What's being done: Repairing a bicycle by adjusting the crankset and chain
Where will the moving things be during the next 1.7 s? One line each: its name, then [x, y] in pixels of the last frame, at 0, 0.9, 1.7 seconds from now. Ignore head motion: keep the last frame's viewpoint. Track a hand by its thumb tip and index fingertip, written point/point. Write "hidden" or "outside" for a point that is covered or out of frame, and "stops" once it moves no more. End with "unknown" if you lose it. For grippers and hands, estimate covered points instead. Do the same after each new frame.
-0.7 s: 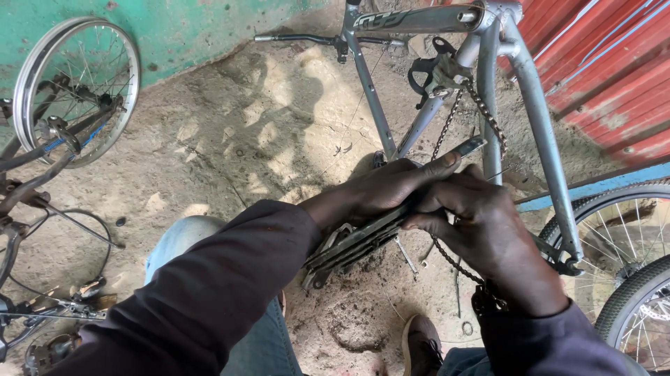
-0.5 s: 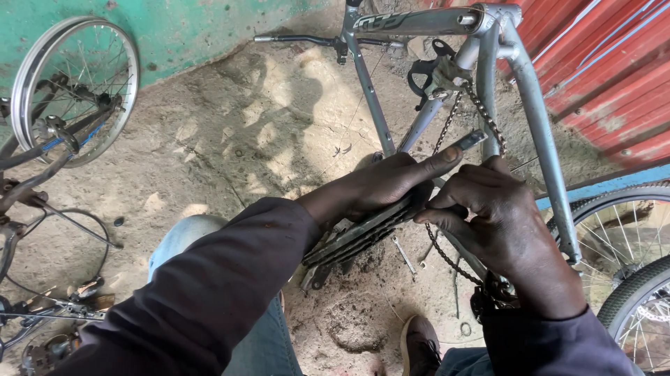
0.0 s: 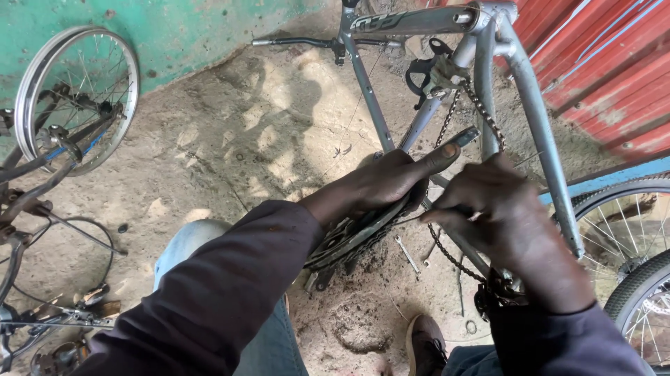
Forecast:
thin metal spoke: [523, 161] [515, 163] [521, 175]
right hand: [428, 219]/[448, 224] [420, 224]/[440, 228] [403, 218]/[419, 217]

